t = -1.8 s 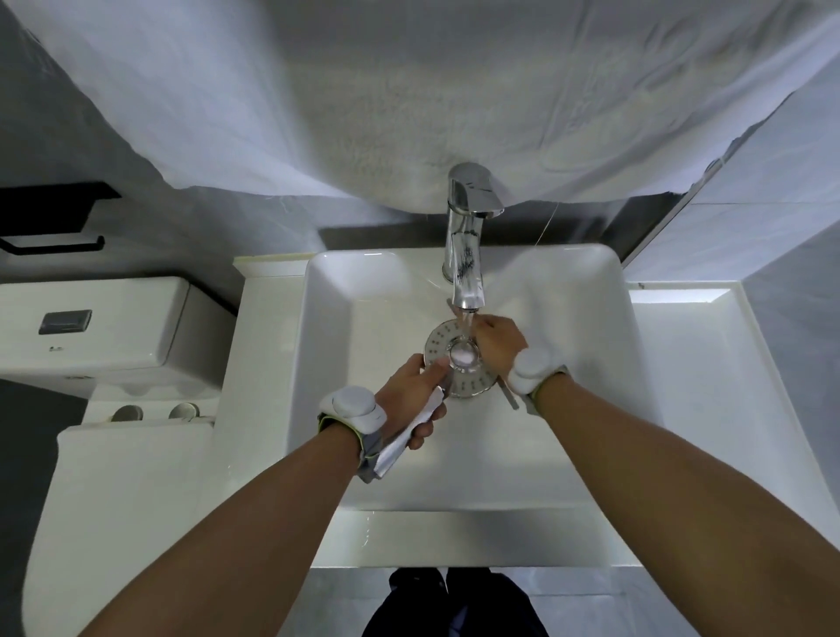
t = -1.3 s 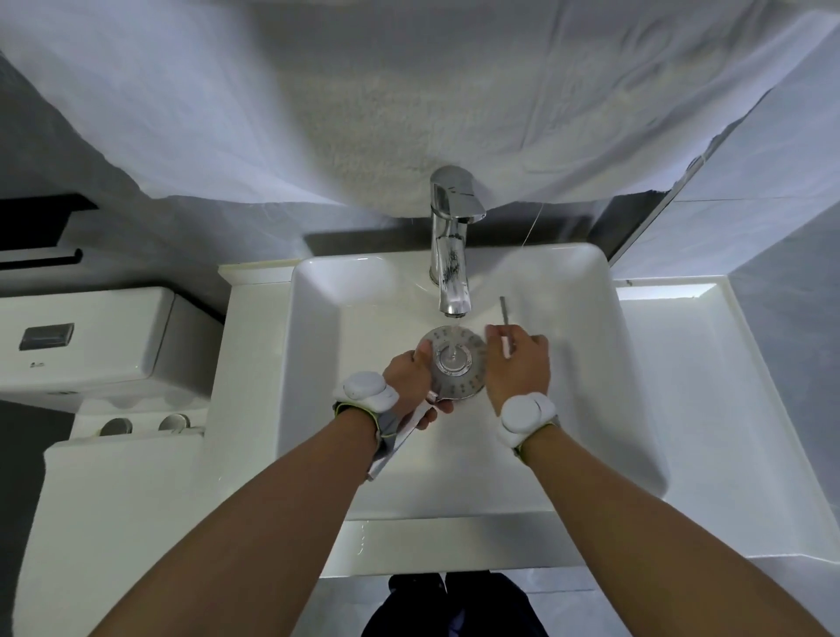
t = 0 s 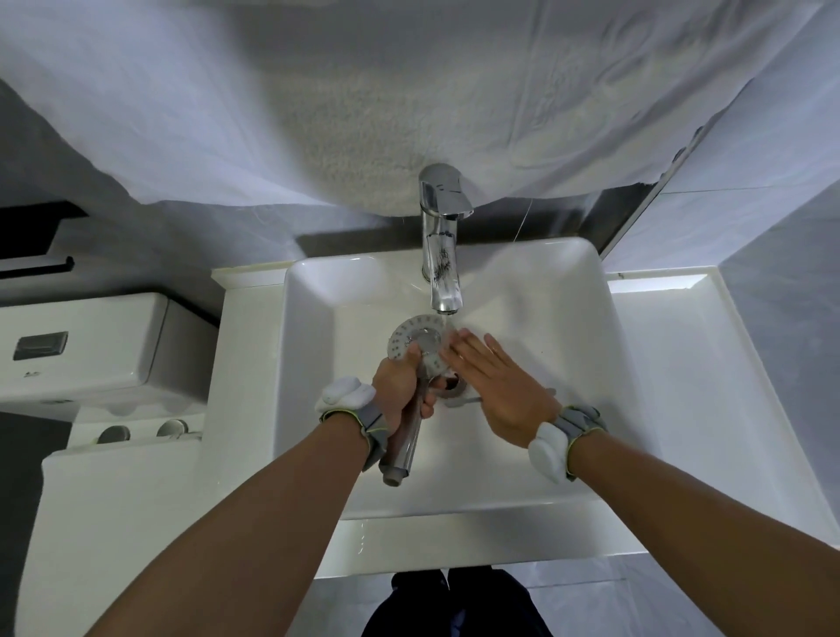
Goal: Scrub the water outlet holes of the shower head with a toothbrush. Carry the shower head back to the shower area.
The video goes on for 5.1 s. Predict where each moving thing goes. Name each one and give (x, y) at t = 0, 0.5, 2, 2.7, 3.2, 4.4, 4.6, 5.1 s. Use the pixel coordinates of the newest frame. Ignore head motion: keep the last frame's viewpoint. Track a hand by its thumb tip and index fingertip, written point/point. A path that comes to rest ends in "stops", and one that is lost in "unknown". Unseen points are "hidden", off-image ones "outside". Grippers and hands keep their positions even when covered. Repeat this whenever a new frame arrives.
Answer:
chrome handheld shower head: (417, 381) (435, 389) (464, 361) (465, 349) (431, 392) (425, 370) (424, 379) (447, 407)
gray toothbrush: (475, 399) hidden (519, 361) (526, 359) (470, 320) (486, 266) (519, 315) (520, 434)
left hand: (419, 341)/(439, 372) (418, 345)/(459, 383) (445, 369)/(450, 335) (470, 359)/(448, 352) (436, 363)/(433, 389) (428, 351)/(440, 371) (430, 381)/(426, 372) (447, 407)/(437, 382)
right hand: (492, 385)/(451, 340) (493, 366)/(447, 334) (480, 340)/(491, 353) (496, 329)/(500, 343) (442, 317)/(460, 343) (467, 220)/(455, 268) (514, 311)/(498, 306) (510, 412)/(512, 393)

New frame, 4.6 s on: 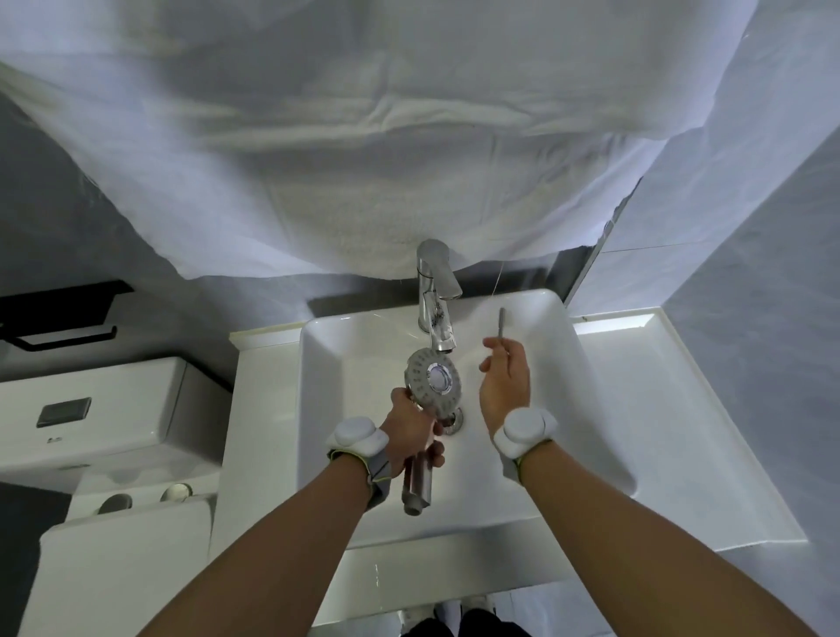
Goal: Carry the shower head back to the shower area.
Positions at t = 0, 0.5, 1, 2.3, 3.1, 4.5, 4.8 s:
chrome handheld shower head: (428, 410) (448, 436) (545, 397) (493, 438) outside hidden hidden
gray toothbrush: (500, 344) (512, 450) (637, 384) (668, 448) hidden hidden hidden
left hand: (433, 411)/(429, 404) (448, 435)/(437, 415) (555, 401)/(538, 387) (494, 440)/(491, 437) outside unknown
right hand: (497, 347)/(484, 344) (502, 438)/(503, 421) (621, 374)/(615, 366) (497, 419)/(488, 444) outside unknown

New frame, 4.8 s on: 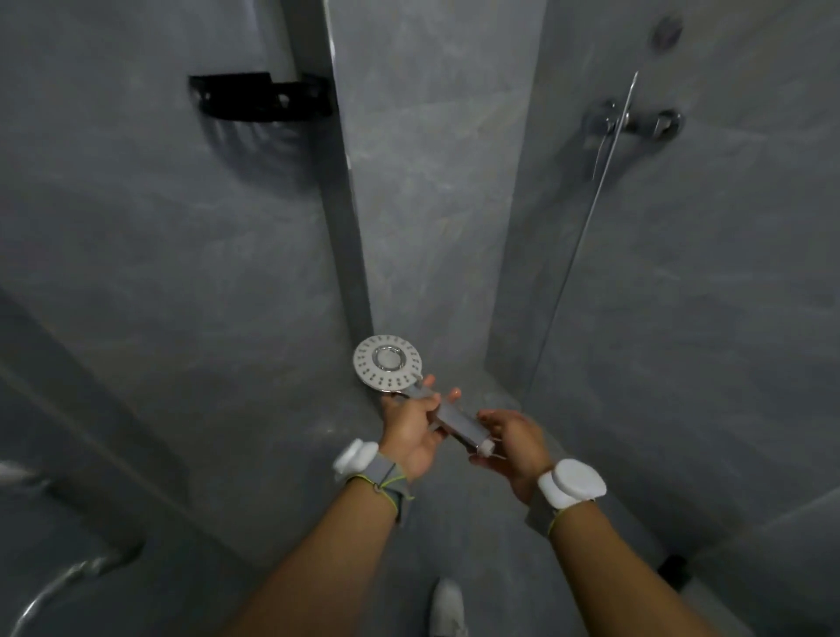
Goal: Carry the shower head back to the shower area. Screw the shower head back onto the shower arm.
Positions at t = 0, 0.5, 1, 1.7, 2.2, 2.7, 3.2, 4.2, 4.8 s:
chrome handheld shower head: (412, 387) (434, 291) (483, 249) (509, 263) (498, 249) (489, 242) (499, 239) stops
flexible metal shower hose: (577, 250) (577, 250) (576, 240) (578, 214) (592, 212) (600, 216) (607, 227) (596, 227) (583, 234)
left hand: (440, 402)/(426, 374) (452, 301)/(445, 288) (498, 263)/(497, 248) (522, 254)/(526, 267) (511, 254)/(504, 250) (501, 238)/(501, 242) (512, 243)/(511, 242) (505, 236)/(516, 242) (506, 236)/(508, 241)
right hand: (483, 419)/(476, 416) (518, 310)/(514, 309) (550, 261)/(572, 272) (546, 236)/(534, 245) (522, 216)/(516, 222) (516, 233)/(521, 234) (515, 238)/(511, 247) (515, 236)/(516, 232) (511, 236)/(508, 238)

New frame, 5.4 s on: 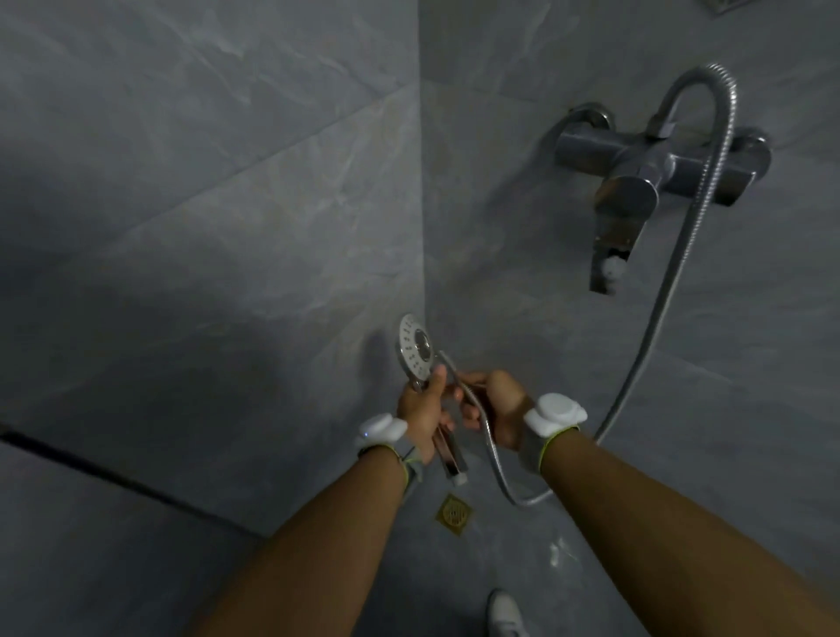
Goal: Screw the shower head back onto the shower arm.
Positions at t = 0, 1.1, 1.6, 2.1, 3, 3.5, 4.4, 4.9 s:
chrome handheld shower head: (425, 386) (424, 349) (423, 276) (415, 280) (426, 305) (429, 312) (434, 297) (423, 302)
flexible metal shower hose: (610, 420) (627, 381) (601, 391) (598, 395) (602, 374) (593, 374) (598, 373) (582, 382)
left hand: (444, 367)/(455, 388) (435, 329)/(449, 350) (436, 273)/(441, 268) (433, 272)/(434, 262) (471, 297)/(460, 305) (445, 307)/(451, 310) (440, 308)/(458, 312) (434, 311)/(451, 311)
right hand: (459, 380)/(459, 395) (480, 352)/(470, 343) (496, 361)/(481, 364) (490, 368)/(476, 374) (466, 403)/(493, 406) (472, 403)/(500, 402) (479, 395)/(499, 393) (485, 369)/(487, 382)

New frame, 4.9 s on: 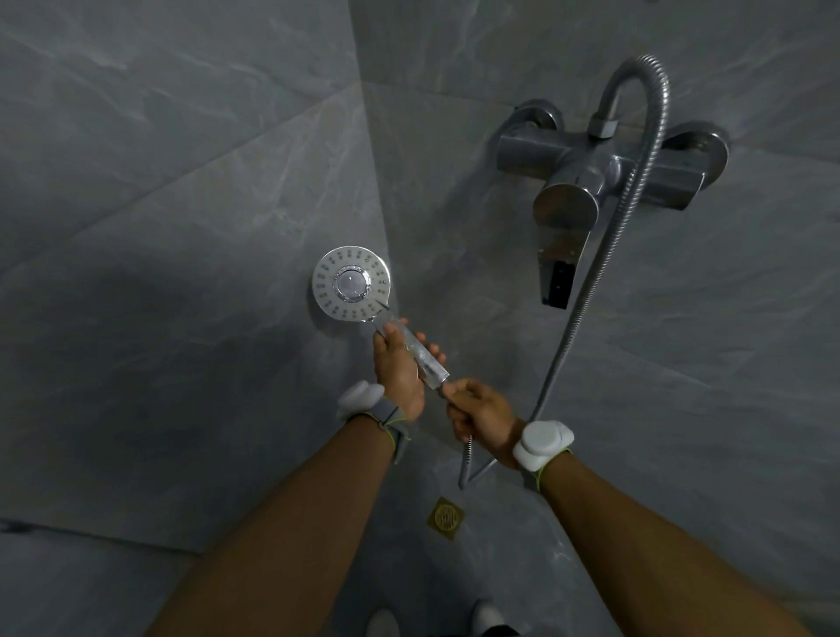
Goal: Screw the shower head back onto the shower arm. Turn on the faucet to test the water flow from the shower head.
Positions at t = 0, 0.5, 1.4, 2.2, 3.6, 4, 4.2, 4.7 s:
chrome handheld shower head: (378, 317) (373, 325) (375, 326) (402, 311) (430, 360) (480, 411) (516, 452) (542, 486)
flexible metal shower hose: (545, 394) (559, 399) (547, 400) (544, 391) (555, 380) (534, 405) (561, 426) (553, 396)
left hand: (390, 325)/(408, 323) (413, 342)/(409, 332) (385, 327)/(390, 331) (417, 318)/(422, 322) (438, 366)/(454, 376) (474, 421)/(476, 449) (455, 384)/(459, 398) (572, 260)/(575, 269)
right hand: (445, 384)/(446, 398) (451, 383)/(442, 402) (451, 378)/(439, 408) (430, 415)/(437, 412) (444, 412)/(443, 410) (464, 432)/(472, 432) (492, 465)/(508, 468) (532, 509)/(543, 509)

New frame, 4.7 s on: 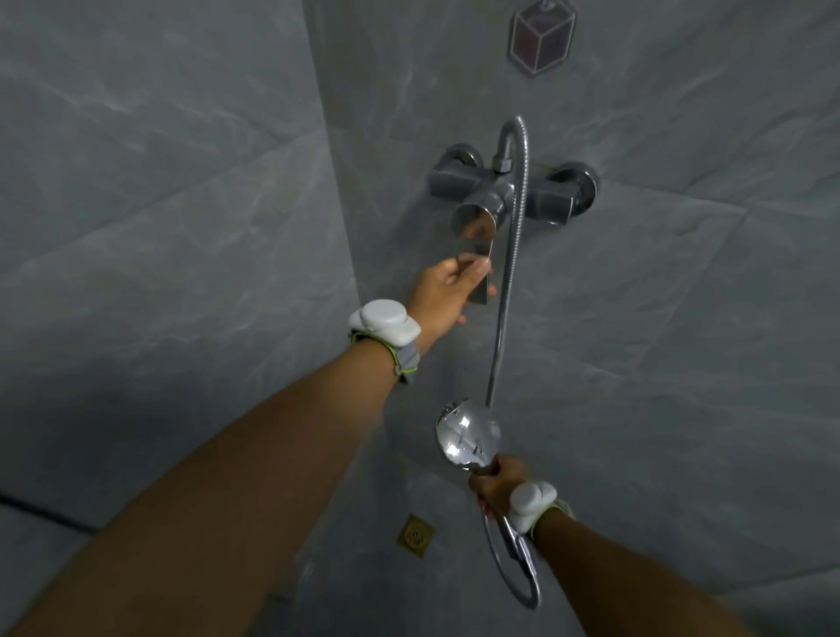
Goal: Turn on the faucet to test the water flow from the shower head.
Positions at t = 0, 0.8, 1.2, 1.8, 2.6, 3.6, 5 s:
chrome handheld shower head: (483, 466) (489, 487) (505, 491) (497, 496) (476, 494) (484, 489) (445, 337)
flexible metal shower hose: (492, 387) (488, 412) (494, 411) (496, 416) (490, 424) (489, 416) (484, 448)
left hand: (484, 262)/(489, 269) (470, 274)/(476, 284) (466, 271)/(474, 284) (463, 281)/(465, 296) (456, 291)/(459, 295) (464, 295)/(462, 297) (440, 425)/(438, 401)
right hand: (475, 488)/(483, 486) (489, 511)/(495, 508) (495, 506)/(500, 508) (487, 500)/(491, 507) (472, 503)/(477, 507) (481, 495)/(489, 496) (406, 353)/(415, 354)

